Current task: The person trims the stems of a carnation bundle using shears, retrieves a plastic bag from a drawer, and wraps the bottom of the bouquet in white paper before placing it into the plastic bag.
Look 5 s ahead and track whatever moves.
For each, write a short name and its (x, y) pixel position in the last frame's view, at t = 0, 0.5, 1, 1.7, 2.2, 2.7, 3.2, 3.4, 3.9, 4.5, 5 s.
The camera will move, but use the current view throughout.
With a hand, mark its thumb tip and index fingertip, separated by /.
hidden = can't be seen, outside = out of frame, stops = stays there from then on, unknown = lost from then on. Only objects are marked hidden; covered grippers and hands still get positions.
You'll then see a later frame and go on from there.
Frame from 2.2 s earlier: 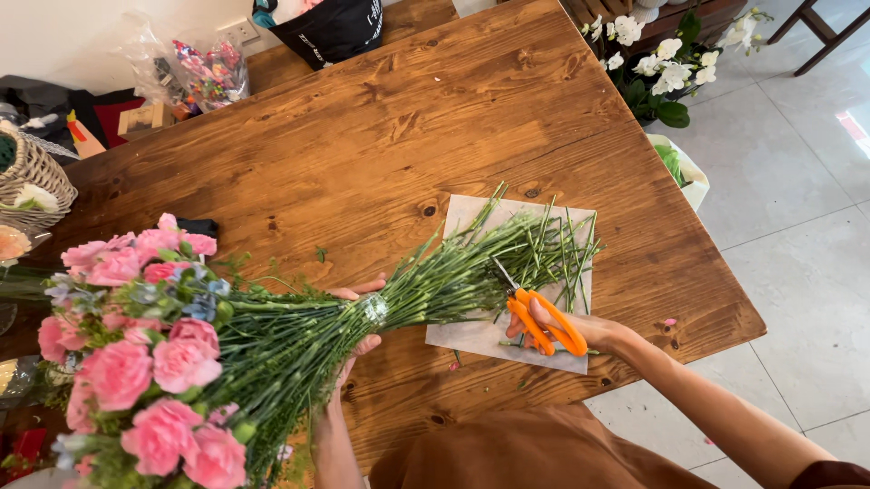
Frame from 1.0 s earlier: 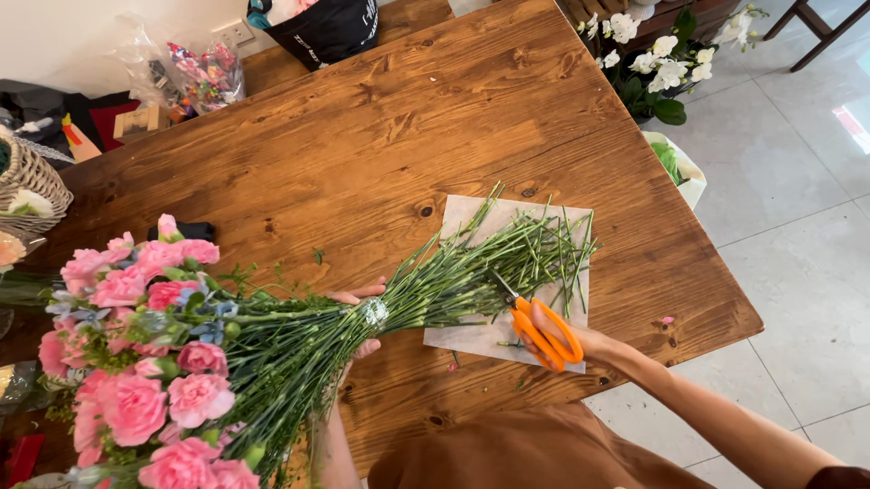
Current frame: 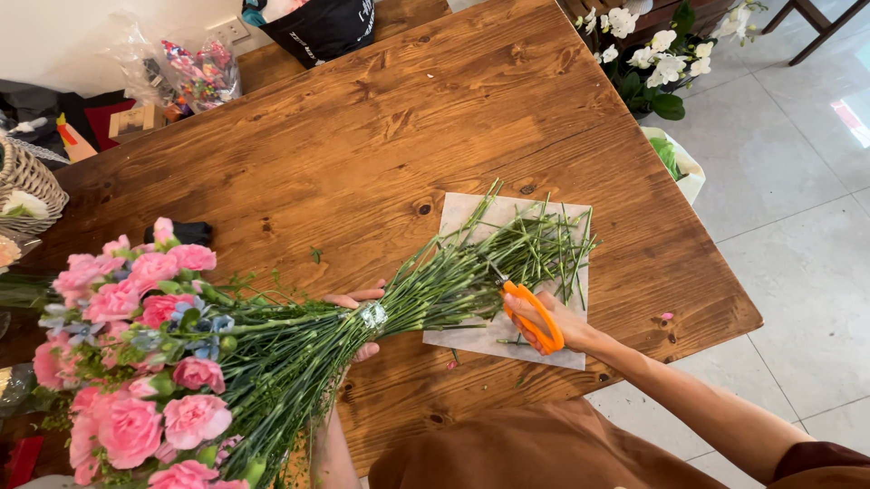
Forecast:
pink carnation bouquet: (247, 342) (238, 347) (218, 351) (198, 369) (209, 363) (212, 363) (215, 355) (226, 352) (220, 346) (197, 341) (146, 293)
orange-handled shears: (525, 308) (524, 305) (531, 310) (514, 323) (517, 327) (516, 320) (527, 304) (531, 302) (533, 303) (538, 298) (521, 323)
left hand: (377, 351)/(358, 313) (370, 357)/(353, 321) (364, 358)/(343, 323) (348, 372)/(325, 332) (355, 369)/(333, 330) (356, 369)/(334, 331) (365, 375)/(350, 336) (370, 376)/(354, 335) (364, 372)/(350, 332) (351, 348)/(336, 310) (233, 280)/(243, 265)
right hand: (503, 301)/(532, 342) (518, 304)/(512, 330) (531, 301)/(522, 333) (509, 314)/(495, 337) (511, 313)/(514, 352) (506, 308)/(512, 344) (523, 301)/(513, 335) (529, 298)/(517, 331) (528, 297)/(523, 331) (530, 281)/(526, 319) (516, 303)/(516, 344)

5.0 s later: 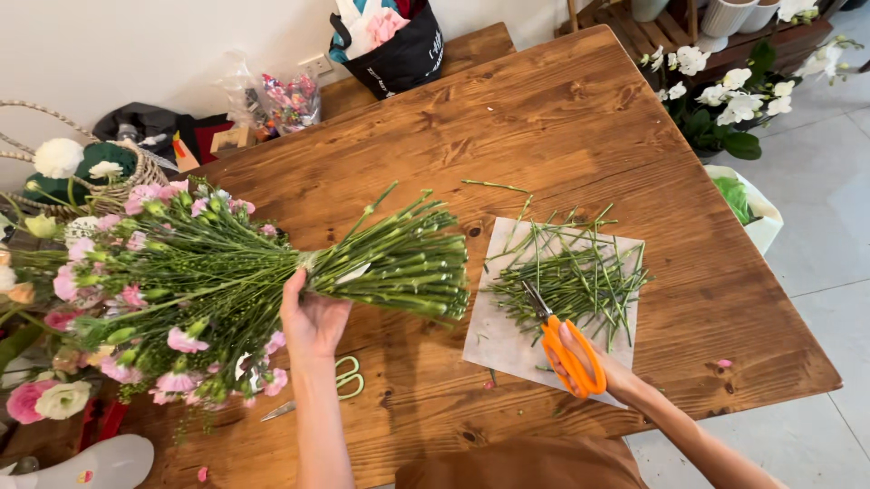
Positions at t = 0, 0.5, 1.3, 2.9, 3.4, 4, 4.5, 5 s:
pink carnation bouquet: (238, 278) (245, 239) (394, 159) (349, 298) hidden hidden hidden hidden
orange-handled shears: (564, 346) (568, 375) (577, 359) hidden hidden hidden hidden hidden
left hand: (306, 275)/(314, 264) (357, 252)/(352, 248) (469, 214)/(452, 202) (371, 460)/(370, 459) outside outside unknown
right hand: (561, 325)/(558, 367) (566, 389)/(589, 374) (580, 381)/(591, 351) unknown

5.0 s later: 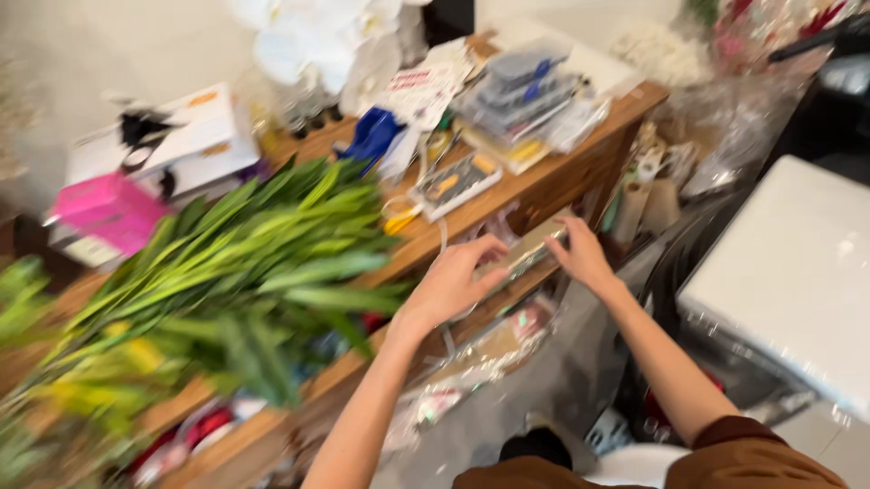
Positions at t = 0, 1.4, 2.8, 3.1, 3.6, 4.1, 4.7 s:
left hand: (508, 276)/(509, 257) (600, 192)/(607, 194) (606, 198)/(612, 194) (611, 209)/(599, 205) (606, 213)/(599, 210) (605, 206)/(602, 206) (625, 188)/(621, 191)
right hand: (539, 240)/(549, 216) (601, 277)/(605, 276) (661, 156)/(657, 158) (660, 155)/(655, 159) (662, 155)/(656, 159) (663, 156)/(658, 160) (632, 183)/(629, 179)

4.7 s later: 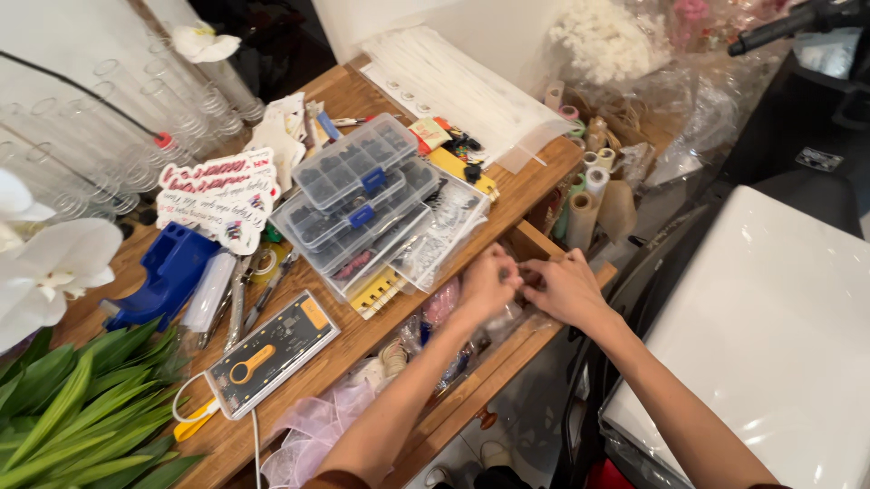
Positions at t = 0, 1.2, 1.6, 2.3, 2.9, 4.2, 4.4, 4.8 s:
wooden drawer: (487, 374) (487, 374) (487, 374) (464, 389) (424, 430) hidden hidden hidden
clear plastic bag: hidden (271, 433) (250, 446) (300, 437) (501, 365) outside outside hidden
pack of clear plastic bags: (503, 310) (405, 360) (501, 270) (489, 296) hidden hidden hidden hidden
left hand: (523, 288)/(517, 291) (150, 339)/(183, 349) (149, 324)/(162, 327) (199, 347)/(207, 349) outside outside unknown
right hand: (525, 292)/(525, 280) (383, 391)/(368, 365) (520, 280)/(532, 288) (502, 313)/(525, 306) (531, 323)/(536, 322) outside unknown

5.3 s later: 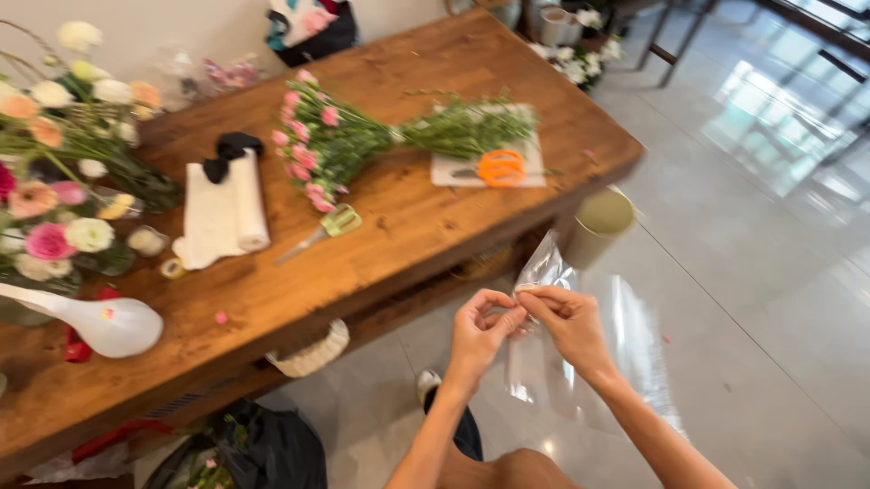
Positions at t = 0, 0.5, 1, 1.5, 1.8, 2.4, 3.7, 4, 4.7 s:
white paper roll: (227, 206) (227, 206) (227, 206) (227, 206) (227, 206) (227, 206) (238, 214) (235, 183) (226, 215)
black cloth: (231, 152) (231, 152) (231, 152) (231, 152) (231, 152) (231, 152) (231, 152) (177, 141) (101, 173)
clear plastic bag: (578, 340) (399, 125) (263, 179) (113, 150) (115, 179) (109, 175) (120, 241) (127, 241) (62, 207)
left hand: (524, 309)/(516, 303) (410, 212)/(407, 213) (248, 285)/(250, 285) (195, 214)/(203, 209) (235, 245)/(240, 250) (255, 259)/(233, 236) (273, 278)/(255, 238) (226, 272)/(204, 259) (210, 222)/(215, 224)
right hand: (525, 300)/(518, 297) (403, 199)/(412, 207) (296, 215)/(301, 220) (234, 213)/(238, 221) (215, 214)/(221, 224) (251, 174)/(253, 186) (232, 211)/(266, 197) (231, 192)/(253, 167) (199, 243)/(223, 216)

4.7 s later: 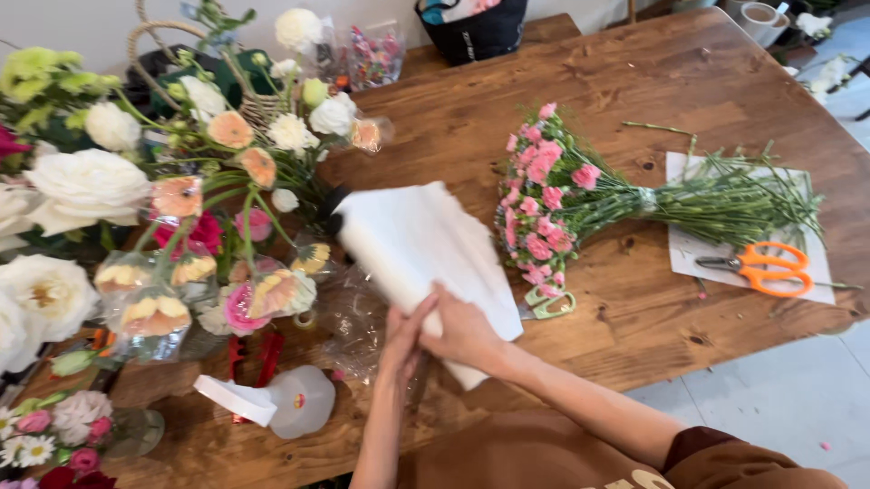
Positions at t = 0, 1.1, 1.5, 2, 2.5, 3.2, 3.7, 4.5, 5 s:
green-handled scissors: (537, 308) (578, 352) (577, 386) (520, 364) (573, 416) (499, 412) (507, 411) (497, 361) (476, 341)
white paper roll: (424, 278) (402, 325) (429, 294) (423, 311) (422, 321) (434, 316) (434, 314) (442, 316) (442, 313)
left hand: (423, 301)/(412, 290) (497, 329)/(478, 312) (471, 275)/(470, 266) (426, 350)/(422, 334) (512, 342)/(499, 325) (513, 294)/(502, 300) (517, 287)/(505, 294) (559, 304)/(548, 305) (565, 309)/(553, 310)
right hand: (420, 339)/(437, 294) (595, 387)/(597, 375) (583, 412)/(596, 422) (519, 379)/(552, 397) (577, 439)/(613, 446) (495, 438)/(526, 442) (502, 425)/(539, 445) (501, 389)/(513, 405) (492, 366)/(504, 386)

